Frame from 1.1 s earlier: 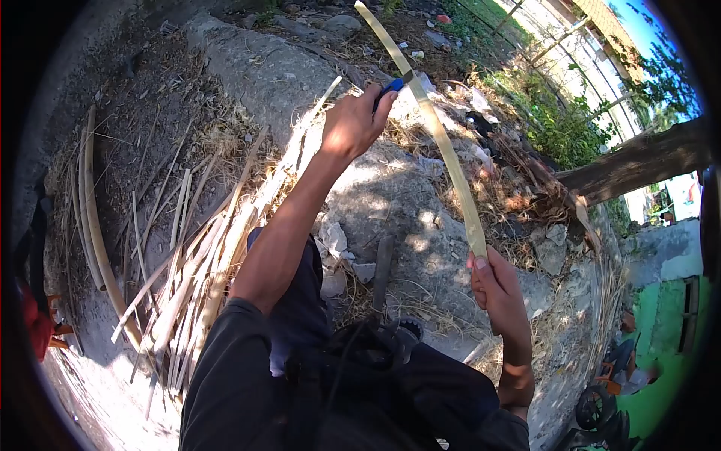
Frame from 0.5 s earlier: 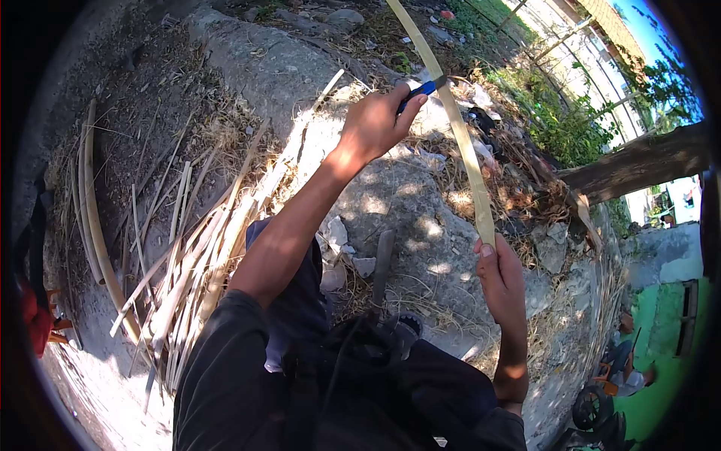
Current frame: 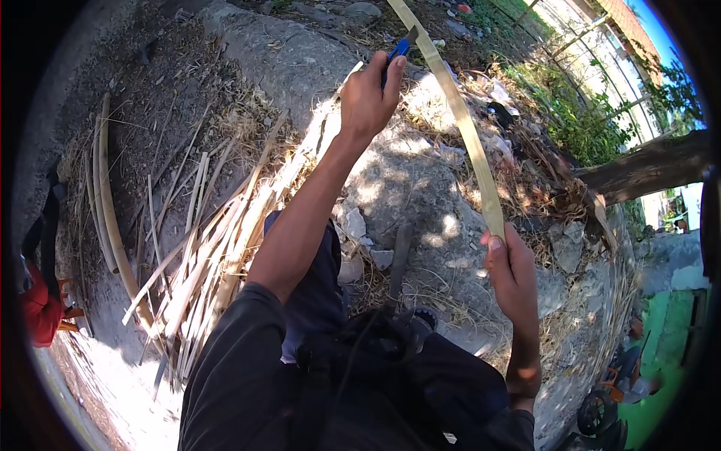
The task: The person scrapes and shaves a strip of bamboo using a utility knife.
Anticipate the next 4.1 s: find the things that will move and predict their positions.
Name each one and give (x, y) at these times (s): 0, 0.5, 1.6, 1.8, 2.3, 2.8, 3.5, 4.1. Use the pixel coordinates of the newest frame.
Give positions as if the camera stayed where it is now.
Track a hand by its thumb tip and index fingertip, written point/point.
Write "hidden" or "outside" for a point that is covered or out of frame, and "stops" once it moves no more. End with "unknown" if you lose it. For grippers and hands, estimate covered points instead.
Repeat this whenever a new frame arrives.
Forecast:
long pale bamboo strip: (460, 109) (508, 120) (456, 84) (464, 83) (441, 74) (445, 78) (446, 83) (449, 85)
blue utility knife: (395, 54) (345, 51) (444, 127) (429, 125) (436, 135) (421, 112) stops
left hand: (400, 60)/(389, 77) (344, 49)/(347, 80) (443, 104)/(432, 149) (429, 91)/(426, 141) (450, 104)/(434, 146) (447, 143)/(411, 135) (446, 134)/(410, 128) (448, 136)/(412, 129)
right hand: (496, 239)/(484, 241) (531, 265)/(520, 261) (519, 212)/(532, 177) (523, 216)/(536, 184) (512, 194)/(523, 161) (512, 201)/(520, 171) (516, 219)/(525, 193) (519, 224)/(528, 199)

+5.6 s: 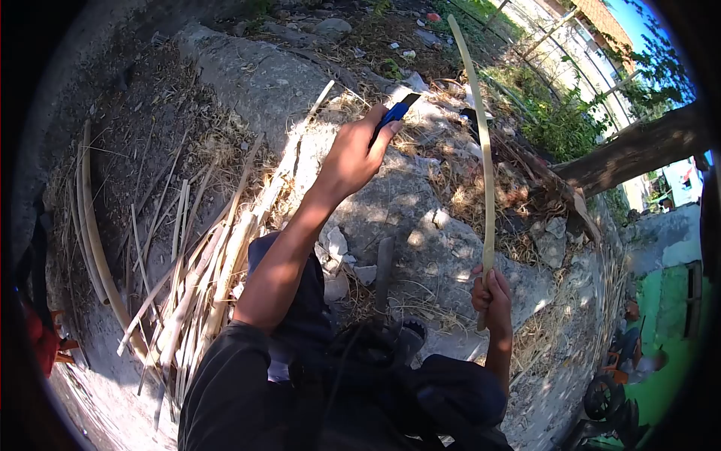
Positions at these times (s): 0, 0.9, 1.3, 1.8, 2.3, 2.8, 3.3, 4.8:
long pale bamboo strip: (487, 160) (446, 155) (450, 144) (456, 134) (454, 132) (449, 136) (446, 148) (453, 166)
blue utility knife: (390, 117) (408, 127) (423, 139) (447, 188) (442, 170) (430, 151) (412, 128) (409, 129)
left hand: (397, 122)/(388, 126) (411, 131)/(396, 134) (428, 146)/(413, 148) (449, 198)/(438, 187) (445, 179)/(434, 168) (434, 158)/(422, 149) (419, 132)/(406, 130) (412, 135)/(398, 137)
right hand: (493, 269)/(476, 272) (482, 257)/(467, 269) (483, 248)/(468, 258) (485, 241)/(470, 250) (482, 241)/(468, 251) (483, 250)/(468, 259) (487, 272)/(475, 281) (499, 293)/(489, 304)

